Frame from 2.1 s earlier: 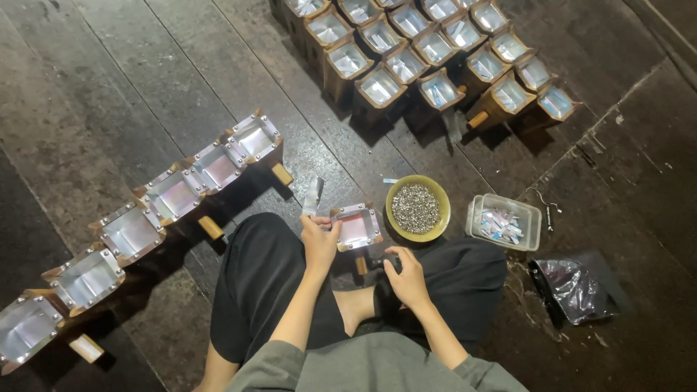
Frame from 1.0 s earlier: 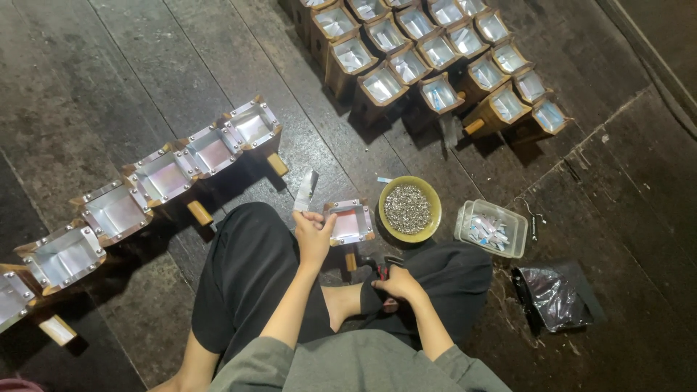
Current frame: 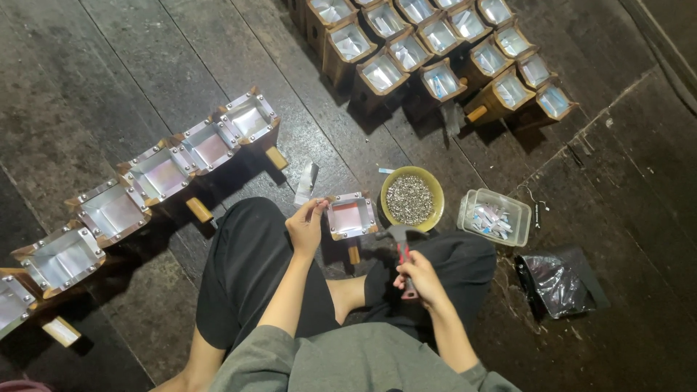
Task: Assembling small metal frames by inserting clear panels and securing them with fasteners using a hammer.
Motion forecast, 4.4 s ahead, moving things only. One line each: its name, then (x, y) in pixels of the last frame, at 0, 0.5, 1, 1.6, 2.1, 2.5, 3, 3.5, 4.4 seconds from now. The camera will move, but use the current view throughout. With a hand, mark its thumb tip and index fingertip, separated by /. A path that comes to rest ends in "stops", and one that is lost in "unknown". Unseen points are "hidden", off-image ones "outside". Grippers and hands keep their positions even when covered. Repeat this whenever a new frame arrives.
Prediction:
claw hammer with red and black handle: (403, 256) (390, 226) (370, 221) (415, 250) (392, 272) stops
left hand: (323, 203)/(324, 201) (334, 210)/(335, 208) (332, 211)/(336, 209) (335, 208)/(336, 205) (336, 210)/(338, 208) (334, 207)/(335, 214) (314, 204)/(316, 208) (339, 220)/(318, 210) (338, 220)/(319, 210)
right hand: (398, 267)/(398, 263) (387, 256)/(390, 232) (368, 249)/(367, 230) (410, 268)/(412, 253) (399, 249)/(402, 250) (408, 227)/(411, 223) (414, 205)/(415, 200) (338, 212)/(338, 215) (375, 264)/(393, 259)

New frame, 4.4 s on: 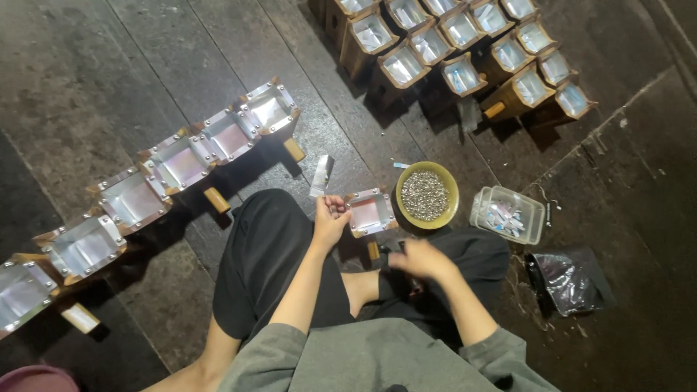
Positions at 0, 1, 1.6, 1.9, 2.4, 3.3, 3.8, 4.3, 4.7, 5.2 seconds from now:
claw hammer with red and black handle: (405, 267) (403, 227) (373, 222) (380, 215) (419, 229) (465, 240) (463, 239) (437, 243) (442, 238) (423, 252)
wooden box with metal lining: (369, 215) (368, 214) (368, 210) (364, 211) (369, 206) (317, 68) (313, 68) (297, 83) stops
wooden box with metal lining: (402, 68) (402, 68) (402, 68) (402, 68) (402, 68) (402, 68) (402, 68) (376, 53) (383, 76) (370, 204)
left hand: (351, 212)/(332, 202) (353, 212)/(338, 197) (372, 236)/(338, 209) (367, 235)/(337, 209) (367, 230)/(350, 199) (308, 92)/(296, 54) (300, 96)/(284, 57) (359, 93)/(351, 75) (353, 101)/(351, 83) (350, 230)/(348, 222)
right hand: (388, 258)/(405, 253) (401, 250)/(407, 231) (380, 245)/(376, 222) (382, 241)/(382, 219) (415, 253)/(422, 234) (446, 259)/(458, 244) (448, 257)/(456, 243) (420, 264)/(428, 247) (425, 258)/(431, 240) (410, 264)/(409, 260)

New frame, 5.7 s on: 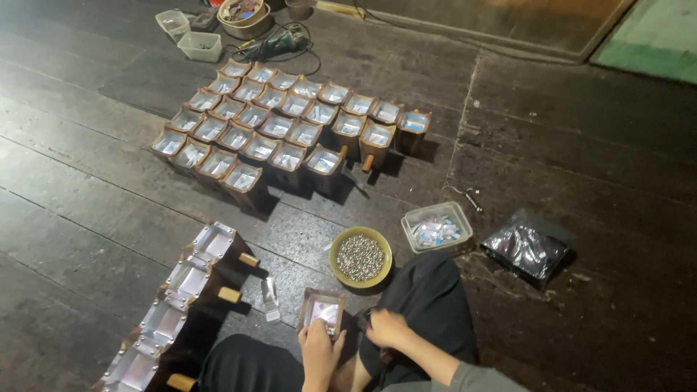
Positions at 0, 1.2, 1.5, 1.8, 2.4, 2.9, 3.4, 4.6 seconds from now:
claw hammer with red and black handle: (378, 330) (383, 356) (383, 356) (383, 356) (383, 356) (383, 356) (383, 356) hidden
left hand: (343, 332)/(331, 326) (319, 331)/(298, 336) (308, 323)/(292, 327) (308, 326)/(297, 325) (325, 342)/(318, 341) (325, 340)/(317, 339) (331, 340)/(319, 338) (307, 309)/(312, 311)
right hand: (369, 325)/(375, 323) (342, 301)/(337, 301) (352, 314)/(342, 314) (340, 323)/(336, 324) (338, 329)/(337, 325) (338, 329)/(337, 325) (338, 330)/(337, 325) (332, 312)/(334, 292)

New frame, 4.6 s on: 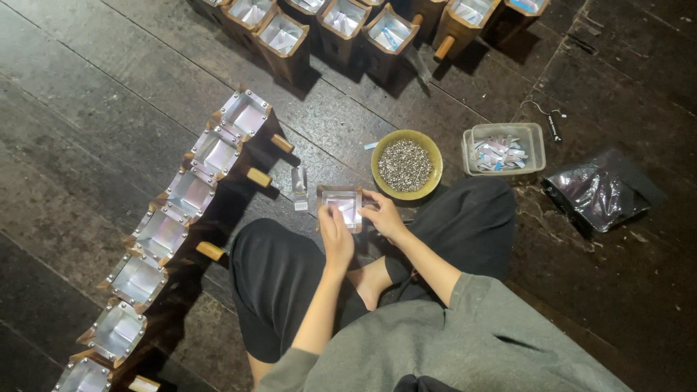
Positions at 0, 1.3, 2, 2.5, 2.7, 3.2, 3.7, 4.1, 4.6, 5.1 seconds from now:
claw hammer with red and black handle: hidden hidden hidden hidden hidden (393, 241) (403, 208) (381, 209) (394, 204) (402, 253)
left hand: (334, 210)/(339, 211) (356, 195)/(351, 192) (354, 195)/(350, 192) (354, 194)/(351, 191) (353, 195)/(351, 192) (354, 197)/(354, 195) (356, 201)/(358, 195) (355, 202)/(356, 196) (354, 203)/(356, 195) (362, 208)/(346, 182)
right hand: (358, 212)/(362, 191) (359, 211)/(363, 193) (357, 211)/(355, 200) (357, 211)/(358, 199) (356, 210)/(357, 199) (393, 265)/(405, 248) (405, 238)/(407, 213) (392, 228)/(385, 206) (399, 234)/(397, 211) (401, 259)/(406, 261)

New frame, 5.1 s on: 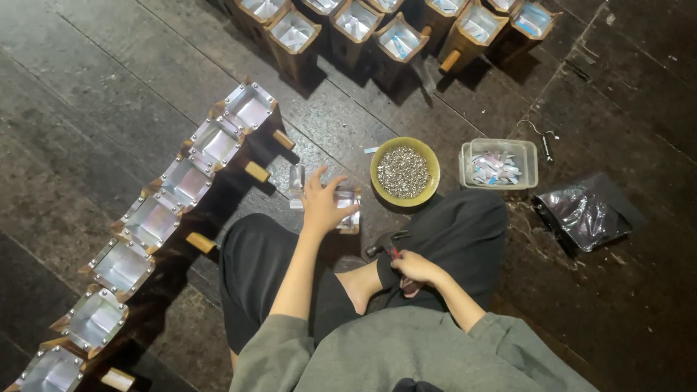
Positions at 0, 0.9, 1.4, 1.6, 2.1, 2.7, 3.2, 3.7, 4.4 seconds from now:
claw hammer with red and black handle: (395, 256) (400, 249) (400, 249) (400, 249) (400, 249) (400, 249) (400, 249) (399, 245) (375, 205)
right hand: (393, 262)/(397, 263) (405, 152)/(398, 155) (393, 170)/(394, 167) (400, 165)/(401, 165) (359, 189)/(358, 189) (354, 191)/(359, 192) (364, 187)/(368, 192) (399, 254)/(398, 247) (389, 230)/(387, 201)

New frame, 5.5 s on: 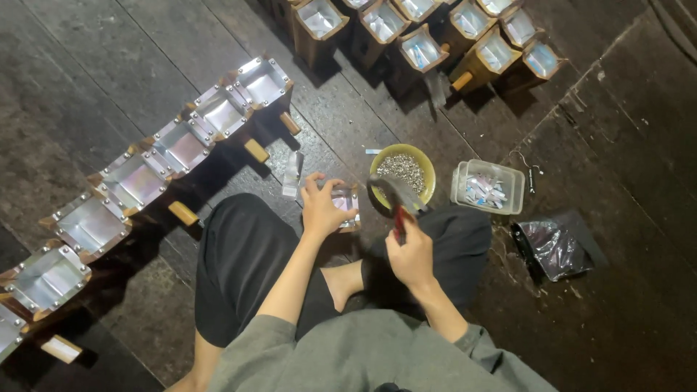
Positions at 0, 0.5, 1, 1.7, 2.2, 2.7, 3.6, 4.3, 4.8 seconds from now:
claw hammer with red and black handle: (397, 209) (394, 222) (385, 255) hidden hidden hidden (383, 265) (408, 245) (374, 239)
wooden box with metal lining: (340, 207) (340, 205) (344, 207) (349, 224) (352, 225) (348, 223) (355, 222) (354, 224) (351, 226)
left hand: (356, 212)/(340, 186) (353, 210)/(335, 180) (335, 195)/(346, 177) (378, 252)/(382, 242) (323, 223)/(325, 222) (328, 223)/(322, 219) (330, 221)/(334, 221) stops
right hand: (392, 235)/(395, 210) (392, 250)/(392, 229) (380, 259)/(378, 256) (383, 237)/(376, 227) (372, 249)/(380, 230) (342, 236)/(365, 203) (386, 249)/(396, 250) (406, 268)/(406, 249) (375, 265)/(375, 251)

